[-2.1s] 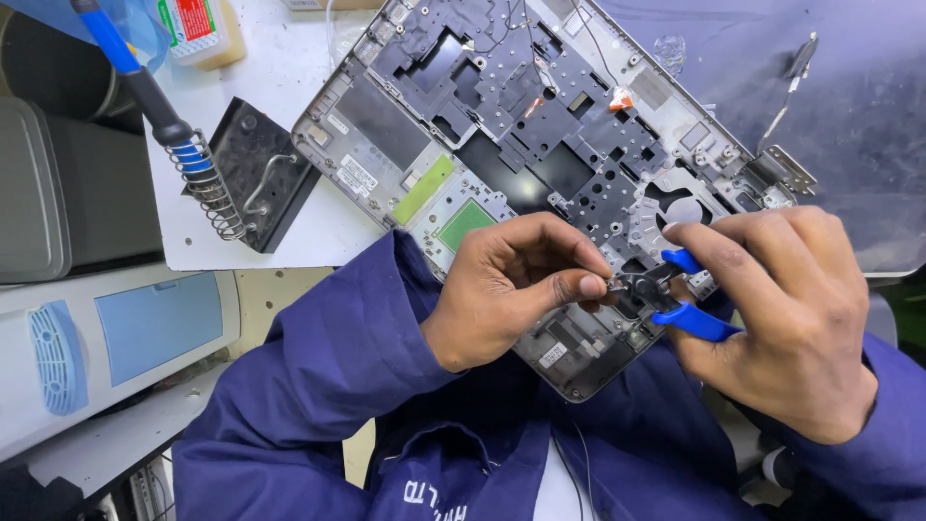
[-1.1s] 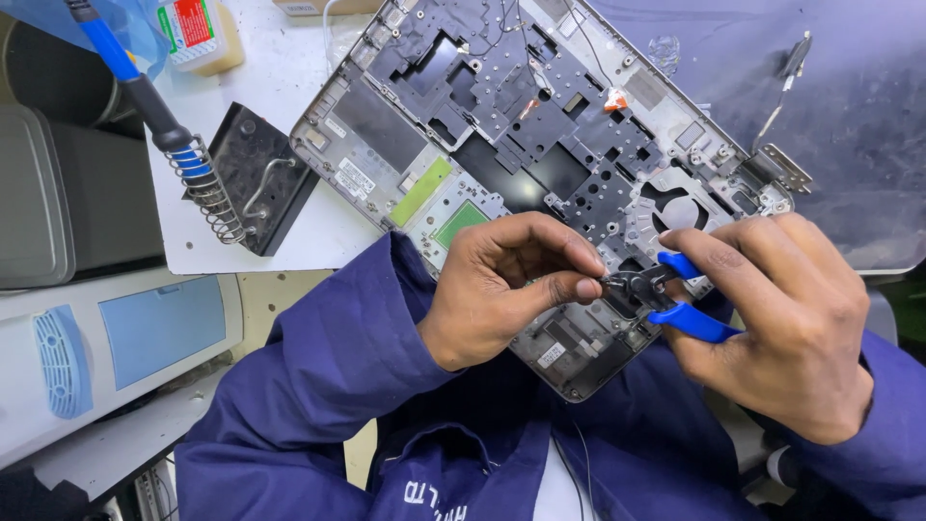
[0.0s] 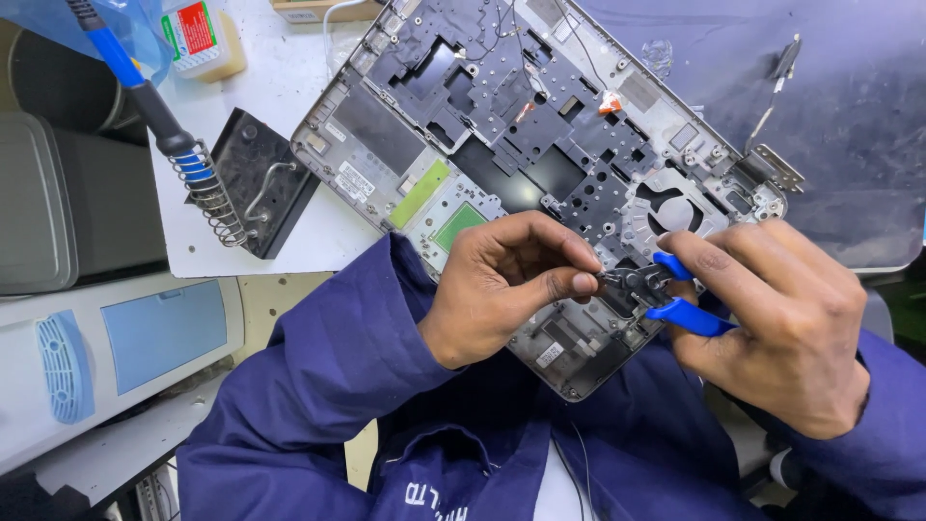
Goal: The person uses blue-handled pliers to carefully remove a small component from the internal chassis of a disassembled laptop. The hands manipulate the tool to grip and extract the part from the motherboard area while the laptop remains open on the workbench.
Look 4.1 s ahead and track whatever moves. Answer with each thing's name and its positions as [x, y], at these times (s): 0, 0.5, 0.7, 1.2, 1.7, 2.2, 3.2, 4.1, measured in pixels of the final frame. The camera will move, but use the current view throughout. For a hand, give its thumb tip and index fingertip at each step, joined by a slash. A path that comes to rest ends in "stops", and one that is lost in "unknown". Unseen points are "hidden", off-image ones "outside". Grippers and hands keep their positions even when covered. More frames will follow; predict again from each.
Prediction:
right hand: [696, 267]/[669, 244] [683, 274]/[665, 244] [669, 269]/[661, 237] [667, 274]/[660, 249] [672, 283]/[664, 250] [675, 280]/[663, 248] [662, 276]/[660, 246] [672, 279]/[665, 249]

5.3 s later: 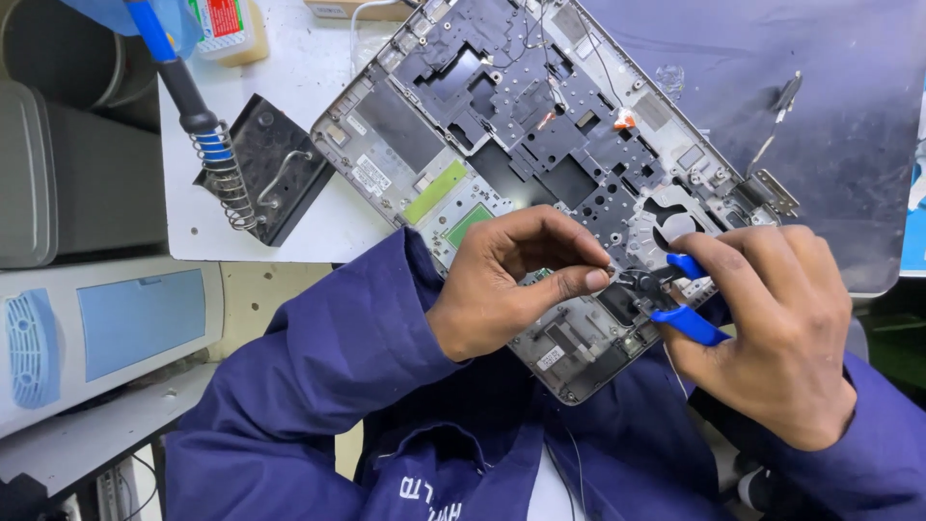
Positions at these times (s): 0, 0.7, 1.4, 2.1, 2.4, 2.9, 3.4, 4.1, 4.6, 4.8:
blue-handled cutting pliers: [670, 289] [672, 294] [672, 293] [673, 294] [673, 296] [673, 297] [674, 297] [676, 303] [683, 308] [686, 309]
tiny metal component: [615, 272] [619, 284] [617, 287] [617, 290] [617, 291] [617, 292] [616, 290] [617, 296] [626, 302] [622, 304]
left hand: [608, 280]/[599, 261] [608, 295]/[606, 274] [610, 298]/[604, 279] [611, 300]/[605, 281] [612, 298]/[604, 282] [611, 304]/[602, 283] [611, 299]/[603, 280] [615, 312]/[600, 290] [622, 325]/[630, 280] [617, 320]/[635, 280]
right hand: [674, 292]/[682, 242] [680, 282]/[682, 252] [695, 273]/[683, 251] [692, 284]/[682, 250] [691, 276]/[681, 254] [701, 285]/[684, 255] [695, 276]/[693, 254] [685, 278]/[690, 264] [690, 297]/[708, 274] [694, 273]/[708, 277]

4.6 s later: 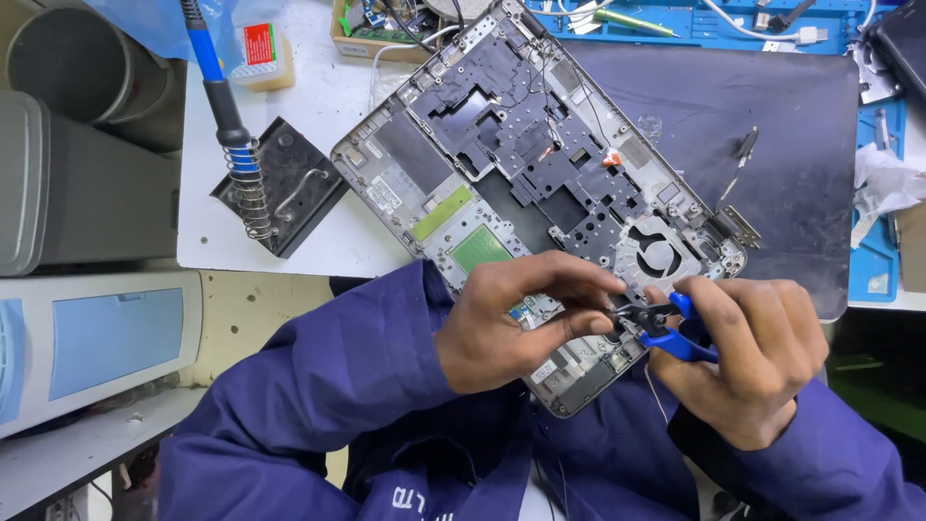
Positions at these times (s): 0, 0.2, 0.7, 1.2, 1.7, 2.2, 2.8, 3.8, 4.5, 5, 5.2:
left hand: [613, 328]/[620, 287] [609, 322]/[625, 287] [594, 322]/[597, 311] [604, 318]/[605, 305] [598, 304]/[601, 292] [597, 323]/[575, 302] [604, 338]/[595, 305] [600, 319]/[601, 304] [599, 316]/[594, 299] stops
right hand: [670, 310]/[685, 289] [674, 287]/[686, 291] [660, 312]/[678, 287] [680, 294]/[682, 290] [664, 305]/[695, 270] [655, 314]/[660, 274] [650, 318]/[648, 281] [648, 309]/[649, 289] [655, 306]/[655, 283] stops

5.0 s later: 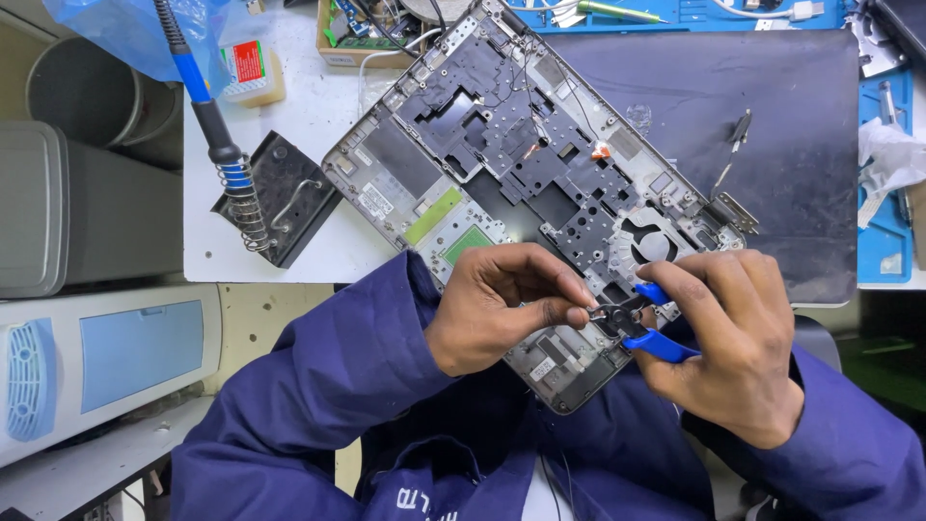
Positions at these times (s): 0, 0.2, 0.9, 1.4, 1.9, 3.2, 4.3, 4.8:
left hand: [589, 315]/[582, 297] [586, 314]/[581, 300] [591, 325]/[589, 304] [590, 321]/[584, 304] [588, 318]/[581, 307] [592, 322]/[582, 317] [590, 313]/[580, 301] [589, 317]/[580, 306]
right hand: [651, 298]/[646, 272] [652, 298]/[646, 277] [659, 297]/[651, 278] [654, 303]/[646, 270] [652, 301]/[646, 274] [672, 302]/[650, 287] [664, 309]/[641, 256] [683, 304]/[642, 270]

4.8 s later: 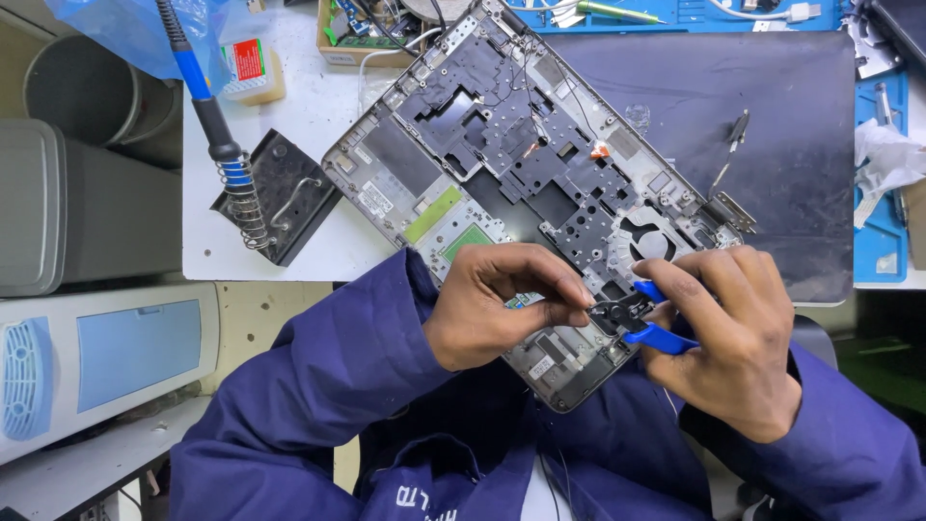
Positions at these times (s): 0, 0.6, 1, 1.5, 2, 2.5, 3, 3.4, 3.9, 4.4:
left hand: [589, 315]/[579, 303] [590, 316]/[579, 304] [591, 318]/[579, 306] [593, 319]/[578, 293] [591, 321]/[559, 290] [589, 327]/[546, 295] [588, 327]/[546, 297] stops
right hand: [682, 302]/[641, 268] [665, 292]/[649, 279] [667, 294]/[649, 280] [684, 313]/[643, 272] [665, 304]/[640, 264] [655, 308]/[638, 268] [647, 302]/[632, 269] [645, 303]/[633, 270] [648, 300]/[634, 277] [674, 311]/[638, 282]

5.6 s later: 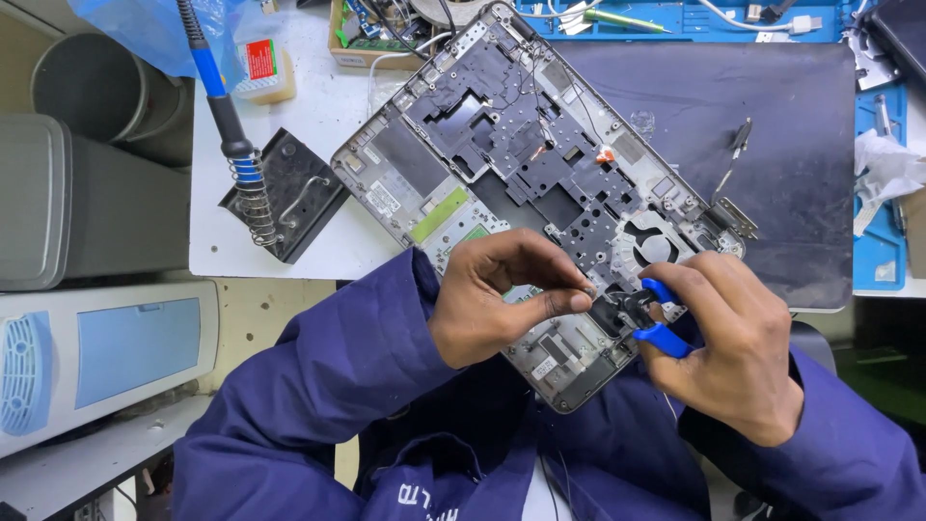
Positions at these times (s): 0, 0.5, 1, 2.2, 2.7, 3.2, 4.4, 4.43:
left hand: [591, 304]/[573, 283] [593, 304]/[591, 283] [597, 310]/[591, 291] [592, 302]/[589, 284] [596, 304]/[592, 288] [591, 299]/[587, 293] [593, 306]/[615, 269] [591, 309]/[616, 270]
right hand: [652, 303]/[649, 275] [645, 306]/[641, 267] [654, 293]/[648, 268] [657, 289]/[655, 251] [666, 289]/[657, 255] [672, 296]/[648, 266] [657, 308]/[638, 282] [658, 310]/[639, 280]

